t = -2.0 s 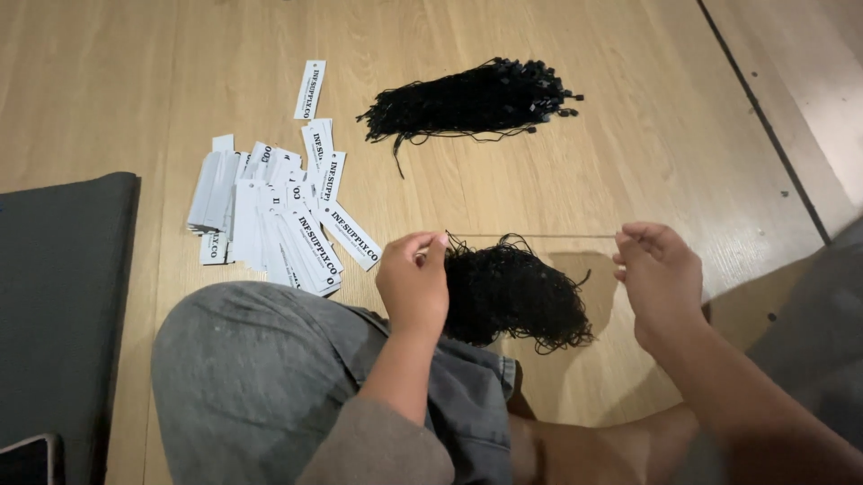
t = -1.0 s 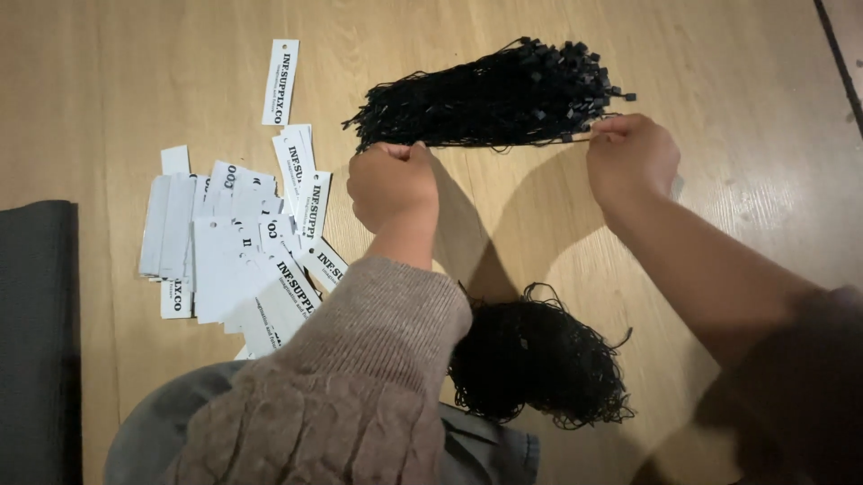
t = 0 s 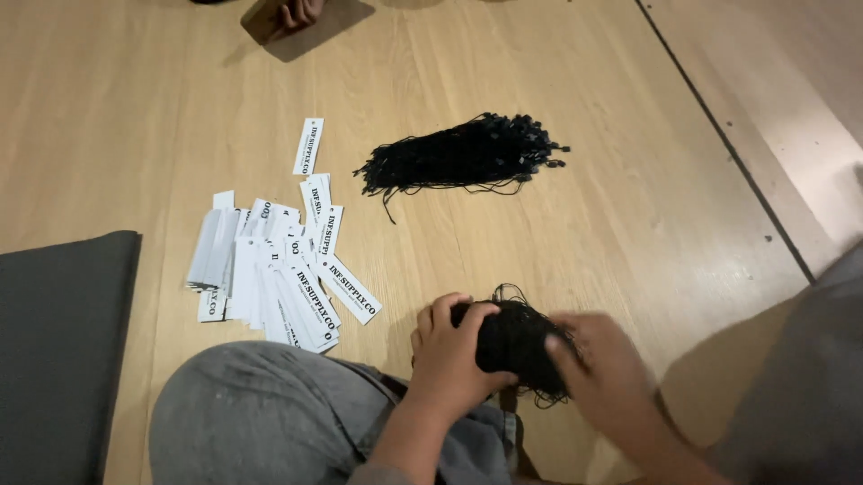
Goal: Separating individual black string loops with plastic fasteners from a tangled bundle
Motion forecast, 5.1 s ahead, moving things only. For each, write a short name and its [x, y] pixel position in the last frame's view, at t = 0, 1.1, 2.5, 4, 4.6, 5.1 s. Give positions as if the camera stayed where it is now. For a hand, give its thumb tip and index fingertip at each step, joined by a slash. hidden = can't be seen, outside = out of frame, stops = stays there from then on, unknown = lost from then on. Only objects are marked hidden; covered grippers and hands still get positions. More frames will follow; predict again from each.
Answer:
tangled bundle of black strings: [514, 342] [513, 345] [503, 299] [515, 320] stops
left hand: [515, 379]/[497, 315] [522, 391]/[510, 360] [501, 374]/[478, 333] [499, 384]/[501, 373] [518, 410]/[543, 380] [512, 399]/[524, 398]
right hand: [553, 341]/[555, 320] [537, 400]/[529, 369] [544, 388]/[545, 366] [559, 384]/[536, 390] [544, 404]/[523, 404] [550, 392]/[533, 387]

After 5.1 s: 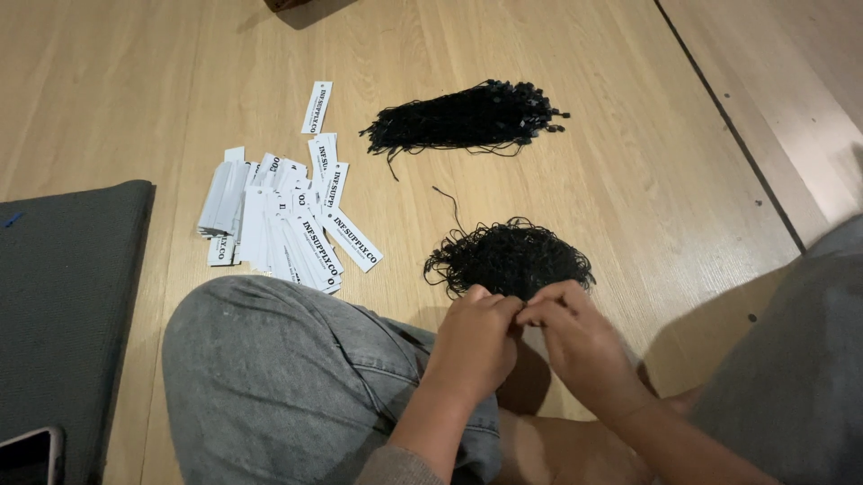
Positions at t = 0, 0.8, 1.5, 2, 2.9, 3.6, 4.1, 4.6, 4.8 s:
tangled bundle of black strings: [510, 264] [505, 274] [505, 272] [492, 283] [491, 283] [491, 282] [491, 283] [491, 281] [489, 276]
left hand: [504, 327]/[516, 328] [480, 282]/[488, 292] [526, 304]/[519, 317] [452, 272]/[470, 293] [463, 278]/[456, 280] [461, 264]/[452, 272] [472, 268]/[461, 278] [498, 283]/[494, 276] [506, 290]/[515, 283]
right hand: [540, 323]/[525, 316] [586, 294]/[565, 301] [592, 289]/[585, 288] [605, 280]/[601, 279] [623, 288]/[618, 280] [611, 293]/[605, 285] [617, 293]/[613, 283] [571, 302]/[564, 293] [537, 309]/[529, 297]

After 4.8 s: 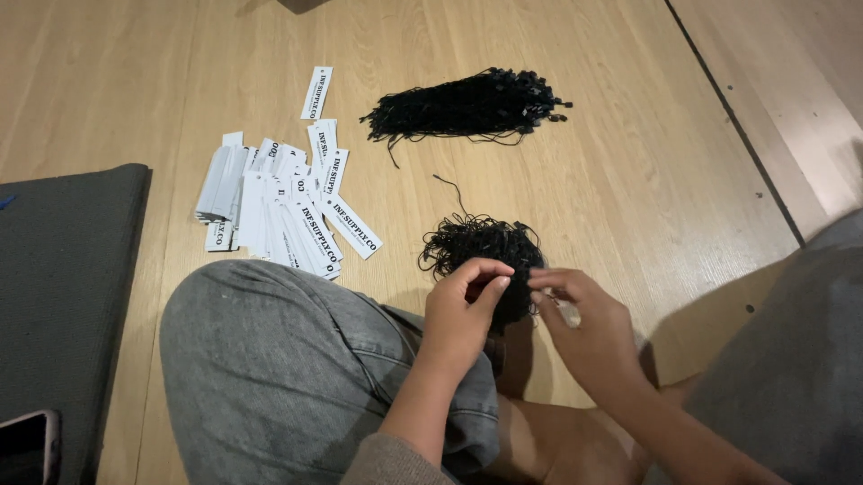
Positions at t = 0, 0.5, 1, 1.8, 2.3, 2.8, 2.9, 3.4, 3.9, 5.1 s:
tangled bundle of black strings: [489, 264] [488, 262] [494, 268] [514, 260] stops
left hand: [506, 277]/[515, 270] [518, 282]/[519, 282] [457, 247]/[463, 250] [426, 250]/[436, 252] [453, 258]/[458, 263] [517, 298]/[517, 285] [522, 290]/[525, 298] [533, 282]/[508, 254] [501, 273]/[510, 296] [445, 232]/[442, 247]
right hand: [537, 297]/[529, 285] [518, 305]/[527, 272] [493, 335]/[488, 323] [560, 291]/[558, 267] [605, 276]/[595, 242] [508, 331]/[497, 278] [523, 317]/[518, 261] [498, 342]/[485, 281] [566, 285]/[564, 237] [597, 223]/[606, 194]

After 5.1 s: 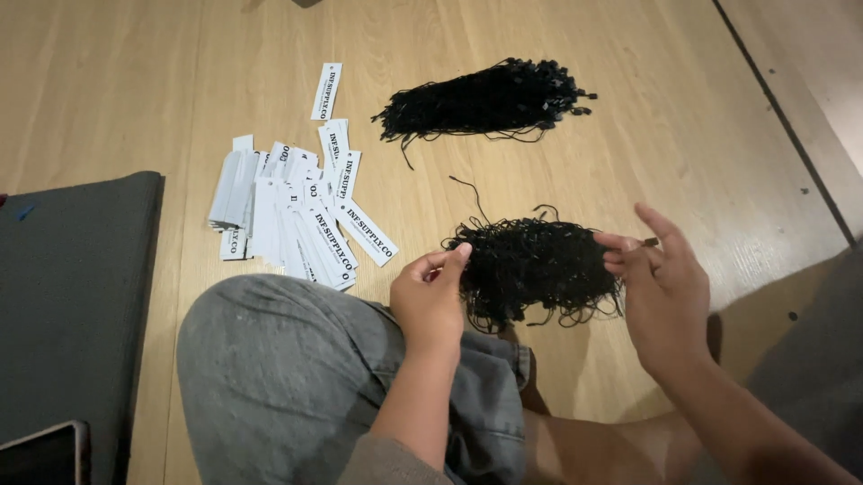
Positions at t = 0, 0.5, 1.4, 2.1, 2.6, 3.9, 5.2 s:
black string loop with fastener: [553, 247] [507, 170] hidden hidden hidden hidden hidden
left hand: [464, 246]/[461, 260] [426, 197]/[438, 196] [442, 151]/[429, 160] [509, 221]/[510, 230] [470, 232]/[486, 239] [541, 318]/[540, 295] [548, 310]/[553, 286]
right hand: [630, 239]/[639, 205] [572, 138]/[568, 136] [563, 129]/[561, 139] [541, 309]/[548, 264] [594, 292]/[581, 262] [564, 313]/[554, 294] [558, 321]/[535, 295]

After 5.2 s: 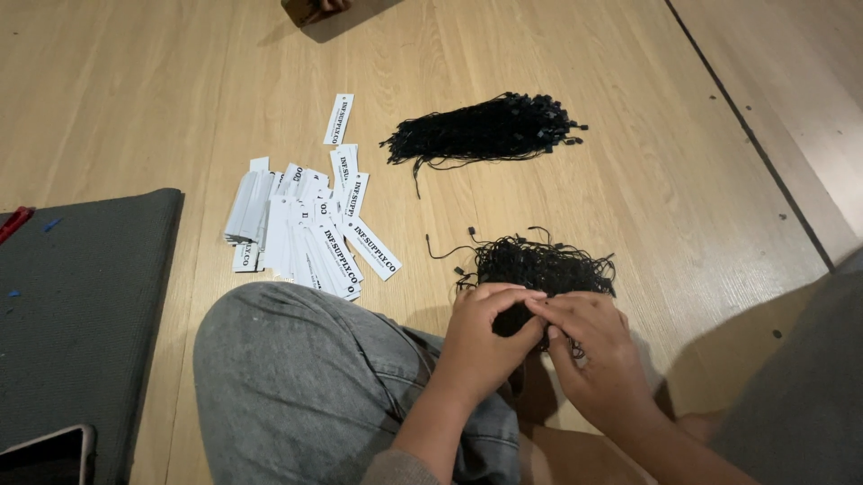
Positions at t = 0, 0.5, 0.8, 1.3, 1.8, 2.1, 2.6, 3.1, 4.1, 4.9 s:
left hand: [543, 317]/[548, 296] [538, 305]/[543, 297] [535, 306]/[539, 302] [537, 315]/[538, 315] [513, 301]/[515, 302] [514, 302]/[517, 304] [537, 316]/[544, 316] [537, 320]/[536, 316] [514, 310]/[517, 307] [550, 350]/[554, 322]
right hand: [554, 330]/[531, 304] [559, 328]/[532, 298] [561, 331]/[535, 303] [546, 327]/[548, 297] [558, 320]/[552, 302] [551, 320]/[549, 293] [544, 333]/[543, 305] [544, 336]/[545, 311] [581, 315]/[579, 304] [550, 339]/[544, 328]

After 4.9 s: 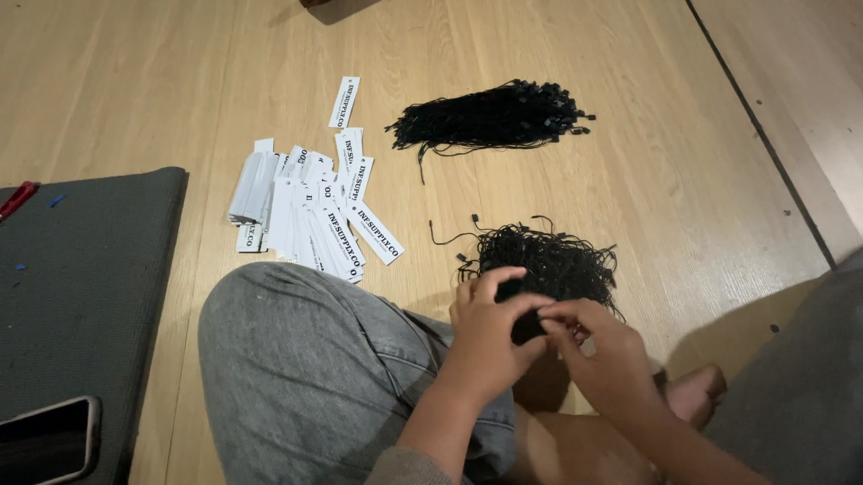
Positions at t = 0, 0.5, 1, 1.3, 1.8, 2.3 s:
left hand: [549, 336]/[554, 309] [516, 284]/[523, 316] [471, 260]/[490, 289] [446, 258]/[473, 280] [428, 259]/[456, 279] [431, 257]/[459, 272]
right hand: [550, 327]/[544, 316] [580, 304]/[575, 294] [587, 299]/[584, 288] [601, 293]/[598, 282] [612, 287]/[611, 279] [621, 283]/[617, 278]

